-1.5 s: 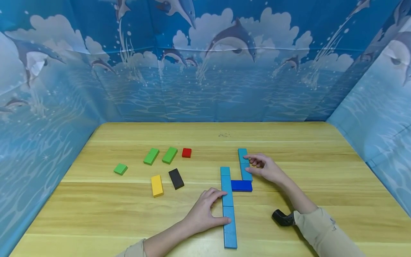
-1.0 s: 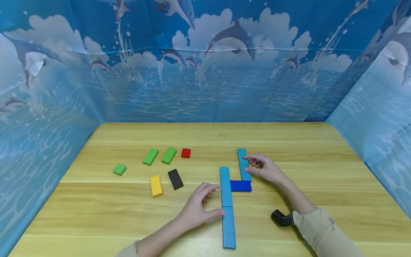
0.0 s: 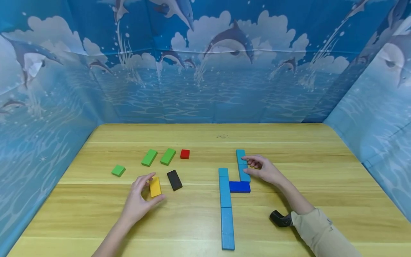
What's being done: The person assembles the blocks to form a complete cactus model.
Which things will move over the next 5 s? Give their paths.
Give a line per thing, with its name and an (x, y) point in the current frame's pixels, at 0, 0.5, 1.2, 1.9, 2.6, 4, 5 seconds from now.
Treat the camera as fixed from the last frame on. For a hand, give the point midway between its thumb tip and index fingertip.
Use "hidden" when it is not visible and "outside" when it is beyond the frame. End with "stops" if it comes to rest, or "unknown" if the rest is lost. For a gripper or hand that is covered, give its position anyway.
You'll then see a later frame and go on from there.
yellow rectangular block: (155, 187) (155, 187) (155, 187) (191, 157) (215, 152) (222, 157) hidden
left hand: (166, 185) (161, 187) (161, 187) (197, 159) (222, 153) (226, 154) unknown

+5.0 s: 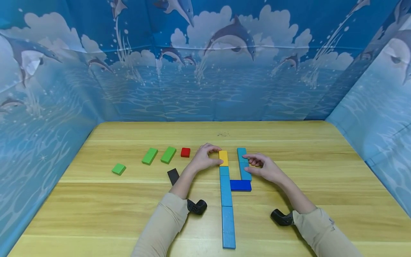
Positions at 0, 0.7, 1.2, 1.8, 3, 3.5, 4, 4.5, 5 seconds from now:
black rectangular block: (173, 177) (173, 177) (173, 177) (173, 177) (177, 177) (196, 154) (210, 141) (218, 140) (220, 142)

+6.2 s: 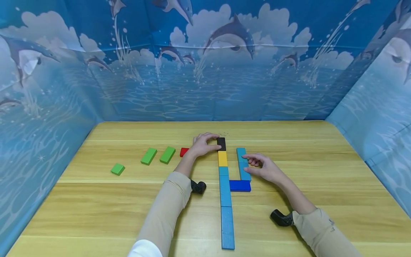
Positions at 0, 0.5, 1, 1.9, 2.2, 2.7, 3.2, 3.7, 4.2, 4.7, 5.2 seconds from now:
small red square block: (184, 152) (184, 152) (184, 152) (184, 152) (184, 152) (185, 152) (190, 143) (205, 135) (213, 134) stops
left hand: (226, 142) (226, 142) (223, 137) (192, 150) (191, 152) (190, 153) (197, 143) (211, 134) (218, 133) (220, 132) (224, 134)

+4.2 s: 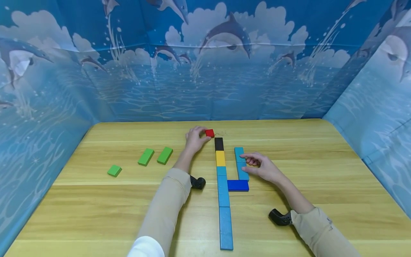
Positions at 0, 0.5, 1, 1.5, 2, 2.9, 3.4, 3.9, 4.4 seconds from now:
small red square block: (210, 133) (211, 133) (213, 133) (217, 134) stops
left hand: (215, 133) (217, 132) (221, 134) (225, 136) (226, 136) (226, 136) (224, 133) (205, 133) (179, 149)

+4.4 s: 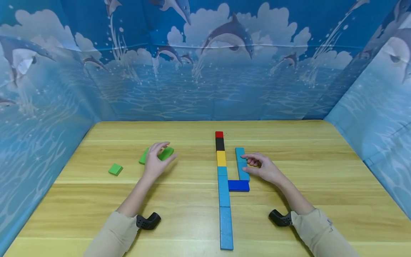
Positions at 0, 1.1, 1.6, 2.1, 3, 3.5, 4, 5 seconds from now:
green rectangular block: (166, 154) (166, 154) (166, 155) (167, 156) (205, 165) (208, 167) stops
left hand: (180, 149) (171, 160) (170, 160) (172, 160) (207, 166) (210, 167) (210, 167) (165, 152)

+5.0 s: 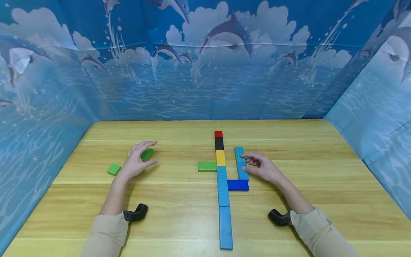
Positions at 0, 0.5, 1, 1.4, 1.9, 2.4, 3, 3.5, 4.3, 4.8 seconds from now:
green rectangular block: (147, 155) (147, 155) (149, 155) (152, 155) (153, 156) (173, 151) (194, 149) (200, 150) stops
left hand: (164, 152) (151, 155) (156, 155) (160, 156) (158, 156) (179, 151) (200, 149) (206, 150) stops

